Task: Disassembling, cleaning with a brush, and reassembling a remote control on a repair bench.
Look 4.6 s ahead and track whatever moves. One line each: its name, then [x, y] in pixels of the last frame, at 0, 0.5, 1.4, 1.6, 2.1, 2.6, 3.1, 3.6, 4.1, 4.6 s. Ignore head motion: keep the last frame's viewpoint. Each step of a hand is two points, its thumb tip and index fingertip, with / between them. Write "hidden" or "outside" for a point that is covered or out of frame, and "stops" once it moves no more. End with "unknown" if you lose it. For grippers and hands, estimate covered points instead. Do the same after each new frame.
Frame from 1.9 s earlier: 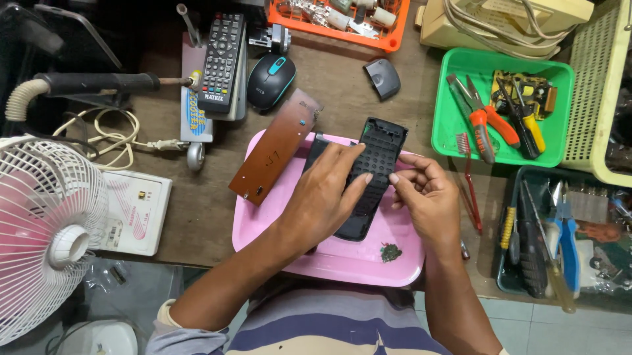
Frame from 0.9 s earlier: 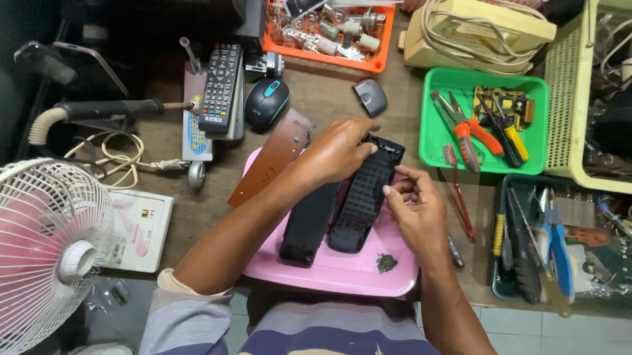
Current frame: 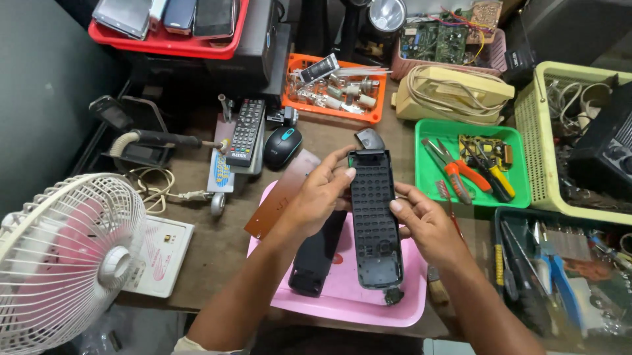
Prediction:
black remote front shell with rubber keypad: [375, 218] [379, 258] [368, 296] [367, 284] [370, 279] [366, 284] [368, 286] [362, 281] [356, 273] [356, 272]
left hand: [353, 173]/[355, 148] [367, 208]/[369, 182] [360, 269]/[360, 237] [360, 269]/[353, 229] [366, 280]/[348, 227] [342, 239]/[345, 231] [348, 239]/[350, 234] [341, 236]/[342, 230] [335, 230]/[336, 219] [334, 227]/[334, 220]
right hand: [394, 206]/[385, 184] [400, 240]/[392, 212] [383, 301]/[385, 255] [375, 305]/[386, 254] [371, 309]/[388, 253] [371, 310]/[383, 259] [375, 302]/[382, 258] [379, 304]/[382, 258] [389, 314]/[399, 259] [384, 315]/[383, 301]

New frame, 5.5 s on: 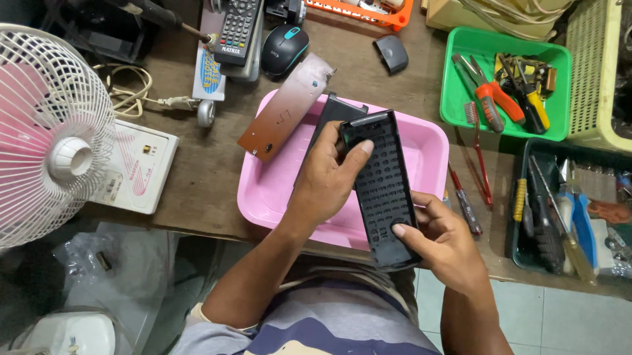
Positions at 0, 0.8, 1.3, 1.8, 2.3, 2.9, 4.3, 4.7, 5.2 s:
black remote front shell with rubber keypad: [382, 189] [388, 196] [392, 203] [389, 204] [386, 206] [383, 211] [393, 210] [400, 207] [402, 197]
left hand: [366, 144]/[363, 129] [376, 160]/[372, 136] [384, 167]/[380, 140] [383, 168]/[380, 143] [385, 167]/[373, 140] [386, 158]/[377, 139] [387, 175]/[382, 174] [390, 201]/[388, 183] [386, 221]/[388, 193]
right hand: [398, 229]/[398, 199] [384, 231]/[395, 189] [383, 214]/[393, 183] [384, 199]/[388, 181] [387, 195]/[384, 186] [384, 197]/[380, 191] [397, 190]/[393, 179] [413, 168]/[411, 166] [405, 176]/[413, 159]

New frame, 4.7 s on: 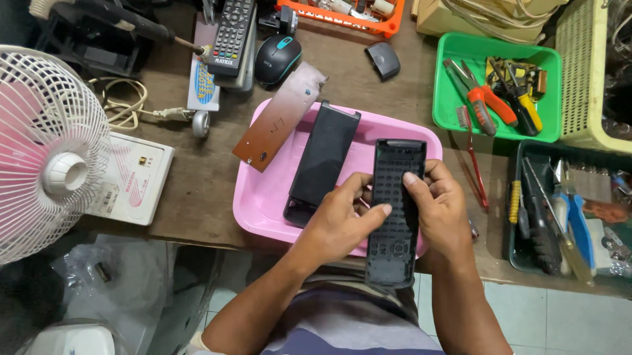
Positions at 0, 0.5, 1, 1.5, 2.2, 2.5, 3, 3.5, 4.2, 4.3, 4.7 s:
black remote front shell with rubber keypad: [395, 213] [397, 203] [393, 188] [374, 170] [385, 108] [375, 117] [368, 110] [383, 111] [419, 79] [422, 86] [427, 106]
pink plastic tray: [338, 179] [338, 179] [338, 179] [338, 179] [338, 179] [338, 179] [337, 180] [345, 184] [360, 203] stops
left hand: [385, 208]/[382, 190] [381, 228]/[383, 200] [377, 226]/[376, 182] [369, 209]/[357, 162] [382, 128]/[373, 110] [371, 119]/[364, 108] [363, 115]/[356, 103] [381, 119]/[373, 107] [406, 86]/[414, 66] [410, 93]/[417, 74] [421, 99]/[424, 85]
right hand: [408, 174]/[405, 172] [399, 182]/[407, 165] [387, 208]/[401, 165] [378, 215]/[391, 161] [397, 137]/[401, 93] [405, 131]/[401, 105] [407, 137]/[400, 122] [414, 140]/[406, 125] [457, 80]/[447, 64] [485, 42]/[482, 14] [446, 48]/outside

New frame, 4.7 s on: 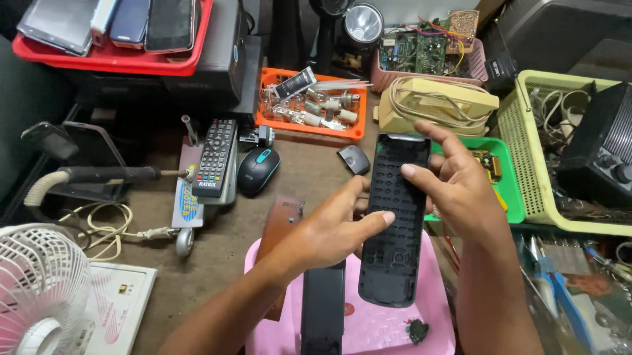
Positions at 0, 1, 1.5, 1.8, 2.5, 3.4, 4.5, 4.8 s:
black remote front shell with rubber keypad: [395, 220] [384, 223] [376, 221] [375, 211] [371, 188] [351, 165] [349, 161] [354, 158]
left hand: [388, 217]/[390, 198] [374, 212]/[385, 185] [366, 205]/[362, 205] [369, 199]/[367, 191] [354, 173]/[359, 170] [332, 153]/[343, 145] [329, 151]/[337, 147] [359, 190]/[340, 140]
right hand: [402, 171]/[411, 125] [391, 168]/[396, 140] [409, 156]/[403, 137] [390, 166]/[397, 132] [363, 198]/[388, 128] [351, 218]/[362, 137] [373, 208]/[365, 156] [381, 197]/[370, 152]

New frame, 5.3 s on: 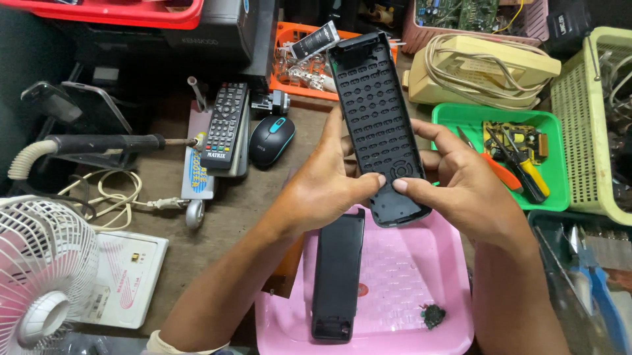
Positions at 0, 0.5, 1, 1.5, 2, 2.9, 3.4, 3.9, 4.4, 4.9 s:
black remote front shell with rubber keypad: [380, 129] [382, 132] [389, 135] [363, 176] [391, 217] [391, 228] [389, 231] [389, 235] [385, 233] [362, 195]
left hand: [382, 177]/[367, 107] [381, 178]/[365, 100] [370, 137]/[378, 107] [304, 109]/[389, 133] [352, 136]/[413, 141] [369, 142]/[418, 158] [371, 144]/[424, 174] [377, 145]/[426, 188] [371, 141]/[416, 173] [327, 115]/[381, 129]
right hand: [399, 183]/[398, 123] [402, 175]/[399, 126] [417, 163]/[408, 117] [410, 180]/[409, 137] [397, 187]/[402, 136] [393, 187]/[383, 145] [392, 189]/[382, 151] [398, 193]/[388, 158] [385, 209]/[375, 170] [355, 249]/[338, 208]

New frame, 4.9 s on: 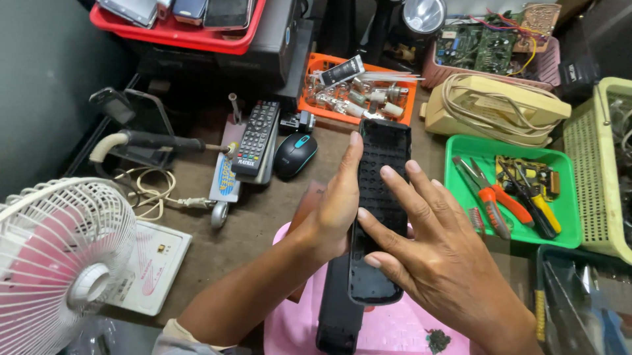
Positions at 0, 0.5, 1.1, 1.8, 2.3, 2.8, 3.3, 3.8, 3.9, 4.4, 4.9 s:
black remote front shell with rubber keypad: [380, 210] [359, 189] [356, 188] [360, 190] [363, 183] [370, 191] [376, 192] [377, 195] stops
small red screwdriver with clear handle: hidden hidden hidden [482, 321] [482, 321] [484, 316] [481, 307] [492, 302] [488, 301] [483, 314] [483, 314]
left hand: [355, 137]/[401, 153] [321, 121]/[387, 141] [315, 120]/[386, 128] [321, 123]/[393, 147] [336, 122]/[401, 144] [348, 127]/[408, 158] [352, 127]/[412, 165] [355, 130]/[415, 166] [356, 131]/[416, 169] [355, 132]/[416, 169] [360, 135]/[419, 174]
right hand: [369, 259]/[358, 219] [356, 303]/[343, 252] [360, 308]/[347, 252] [453, 217]/[462, 217] [498, 316]/[496, 304] [479, 330]/[495, 324] [489, 328]/[497, 319] [494, 326]/[500, 317] [491, 325]/[497, 316] [479, 346]/[479, 341] [486, 342]/[483, 341]

